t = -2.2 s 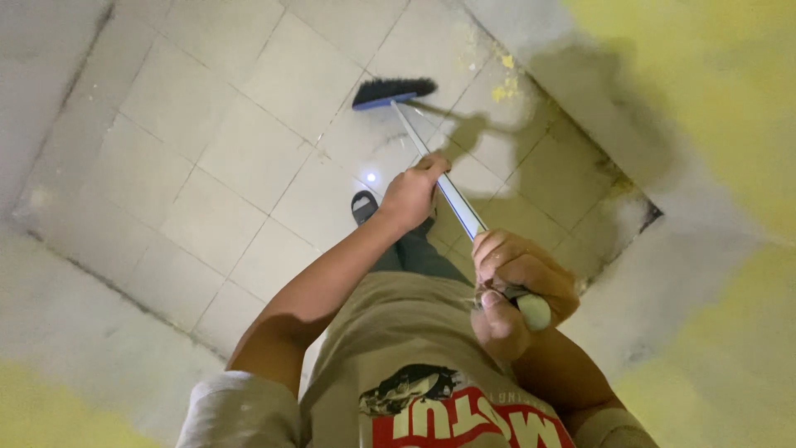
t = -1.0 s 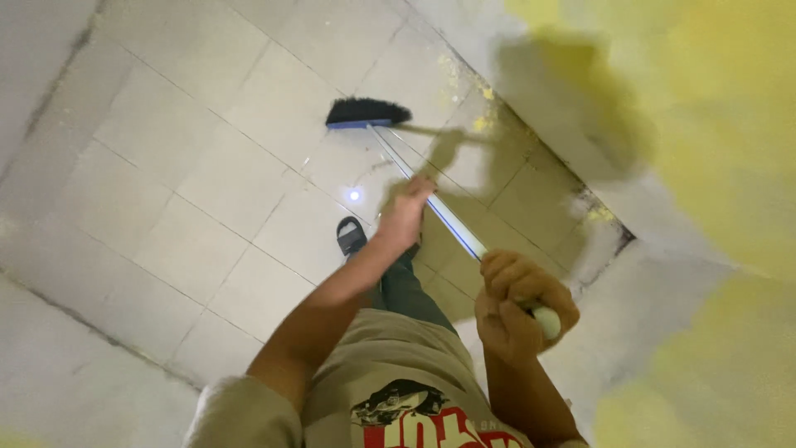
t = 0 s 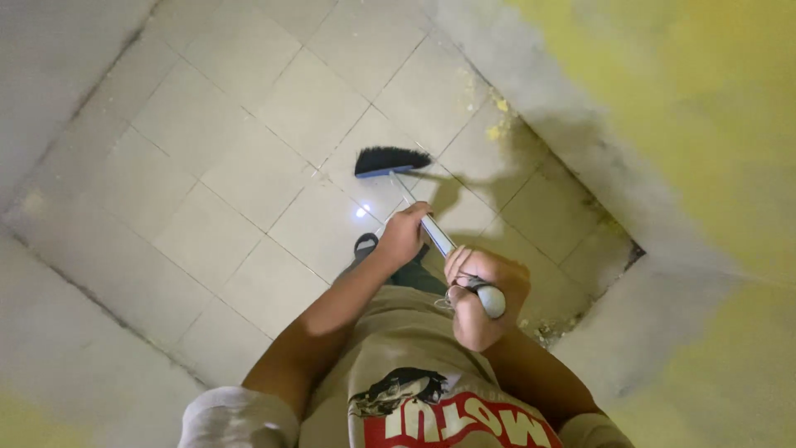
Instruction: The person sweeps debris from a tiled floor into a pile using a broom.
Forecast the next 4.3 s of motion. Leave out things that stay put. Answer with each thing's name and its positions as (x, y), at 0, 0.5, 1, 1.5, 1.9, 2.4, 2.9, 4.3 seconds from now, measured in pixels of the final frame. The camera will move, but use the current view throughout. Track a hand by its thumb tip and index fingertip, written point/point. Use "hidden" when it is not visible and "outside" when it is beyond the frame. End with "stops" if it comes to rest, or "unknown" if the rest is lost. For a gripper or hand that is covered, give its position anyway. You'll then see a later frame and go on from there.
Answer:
broom with blue head and black bristles: (409, 198) (378, 189) (375, 218) (422, 338) (437, 318) (438, 278) (406, 369) outside
left hand: (421, 224)/(432, 212) (402, 203)/(412, 189) (395, 229)/(406, 224) (431, 339)/(444, 325) (438, 312)/(452, 304) (444, 275)/(456, 271) (424, 360)/(439, 350) (429, 436)/(438, 427)
right hand: (463, 290)/(467, 286) (425, 307)/(437, 309) (407, 334)/(412, 336) outside outside (489, 413)/(490, 417) outside outside

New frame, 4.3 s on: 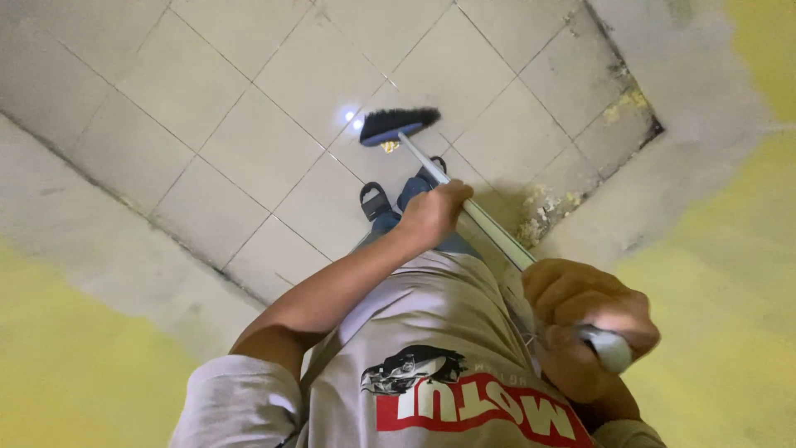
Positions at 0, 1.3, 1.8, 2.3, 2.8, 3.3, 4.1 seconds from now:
broom with blue head and black bristles: (434, 171) (499, 285) (478, 184) (472, 223) (454, 302) (412, 248) (475, 363)
left hand: (459, 202)/(468, 194) (497, 277)/(509, 271) (481, 193)/(491, 185) (467, 241)/(480, 234) (464, 296)/(474, 295) (426, 245)/(437, 234) (474, 338)/(482, 331)
right hand: (548, 321)/(556, 332) (627, 439)/outside (515, 316)/(523, 314) (499, 361)/(512, 356) outside (466, 434)/(474, 437) outside

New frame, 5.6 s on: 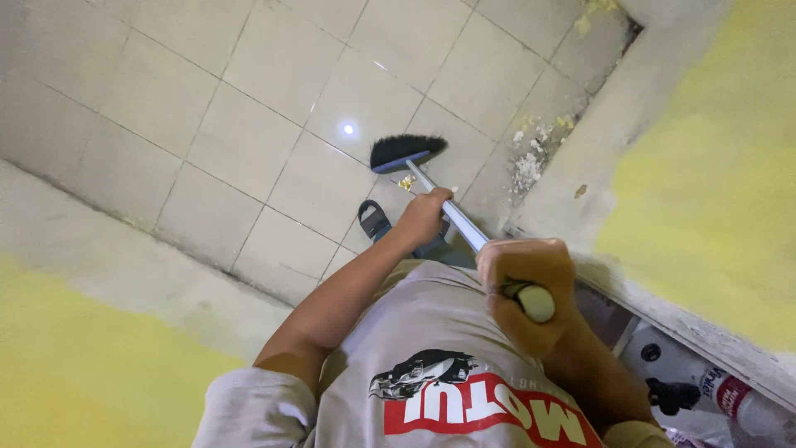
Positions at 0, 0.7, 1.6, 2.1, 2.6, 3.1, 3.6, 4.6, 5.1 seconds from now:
broom with blue head and black bristles: (427, 183) (415, 195) (459, 66) (395, 25) outside outside outside outside outside
left hand: (441, 213)/(450, 201) (435, 216)/(444, 203) (475, 96)/(466, 78) (432, 61)/(431, 49) (406, 14)/(401, 3) outside outside outside outside
right hand: (499, 297)/(511, 299) (469, 300)/(479, 309) (503, 92)/(512, 103) (391, 19)/(401, 34) outside outside outside outside outside

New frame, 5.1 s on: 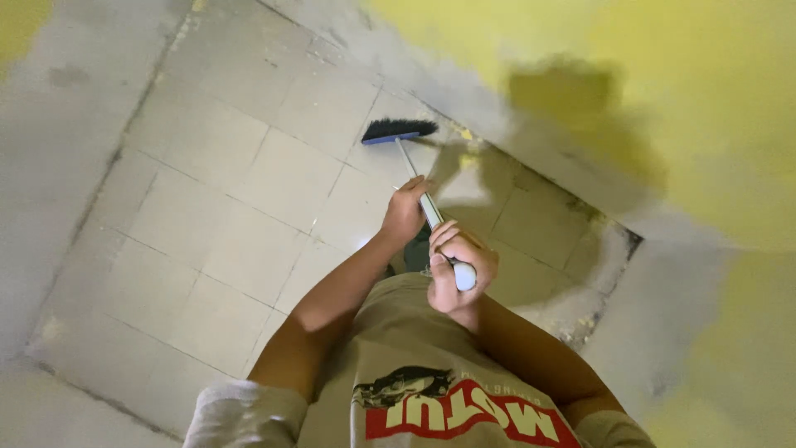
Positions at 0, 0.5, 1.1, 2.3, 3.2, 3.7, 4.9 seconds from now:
broom with blue head and black bristles: (412, 171) (409, 87) (447, 98) (420, 94) (405, 84) (380, 58) (446, 87)
left hand: (423, 201)/(433, 180) (424, 143)/(422, 125) (462, 164)/(465, 161) (437, 171)/(452, 161) (426, 160)/(439, 146) (392, 127)/(395, 109) (450, 151)/(452, 148)
right hand: (435, 253)/(441, 258) (440, 143)/(447, 148) (502, 133)/(504, 135) (466, 131)/(476, 135) (444, 128)/(453, 124) (397, 120)/(409, 114) (495, 148)/(508, 148)

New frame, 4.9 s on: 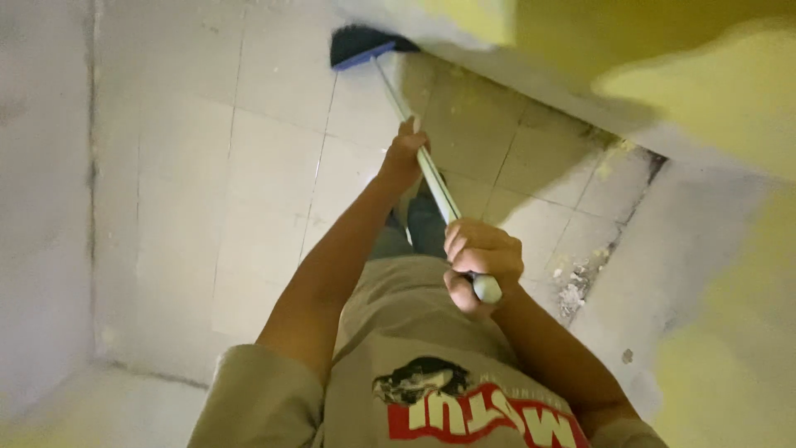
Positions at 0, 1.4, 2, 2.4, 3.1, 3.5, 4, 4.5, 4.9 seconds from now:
broom with blue head and black bristles: (402, 113) (449, 199) (460, 312) (457, 257) (440, 304) (438, 266) (437, 255) (446, 382) (436, 384)
left hand: (428, 149)/(428, 147) (448, 205)/(455, 203) (442, 293)/(459, 296) (446, 252)/(456, 234) (436, 306)/(444, 303) (429, 271)/(445, 265) (439, 249)/(441, 247) (441, 359)/(445, 348) (434, 355)/(440, 345)
right hand: (457, 271)/(472, 276) (455, 353)/(453, 360) outside (439, 418)/(439, 422) outside outside (445, 407)/(441, 417) outside outside

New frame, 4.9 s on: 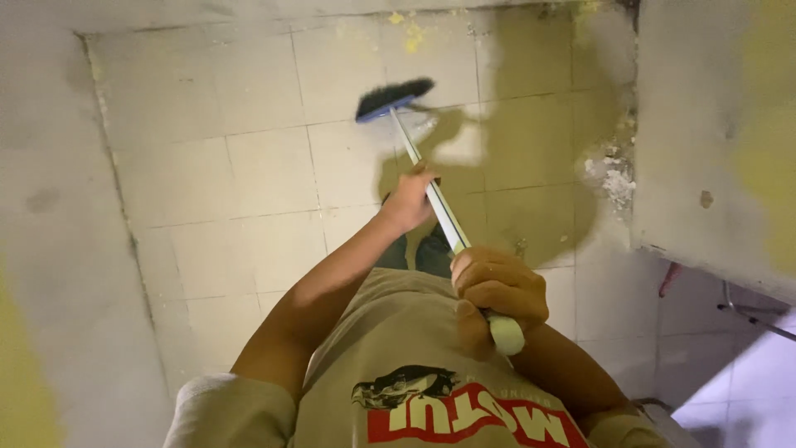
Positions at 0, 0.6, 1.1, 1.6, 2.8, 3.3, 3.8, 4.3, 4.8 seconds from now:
broom with blue head and black bristles: (413, 152) (410, 158) (440, 188) (365, 168) (434, 247) (513, 267) (569, 342) (508, 263) (501, 273)
left hand: (439, 196)/(441, 183) (434, 191)/(441, 182) (465, 221)/(472, 217) (395, 195)/(387, 179) (445, 249)/(464, 232) (513, 272)/(525, 264) (566, 333)/(582, 324) (495, 262)/(510, 252) (503, 272)/(507, 261)
right hand: (461, 296)/(473, 305) (456, 262)/(461, 268) (528, 325)/(535, 335) (408, 268)/(417, 270) (488, 428)/(494, 426) (617, 400)/(622, 410) outside (584, 392)/(603, 401) (579, 414)/(588, 422)

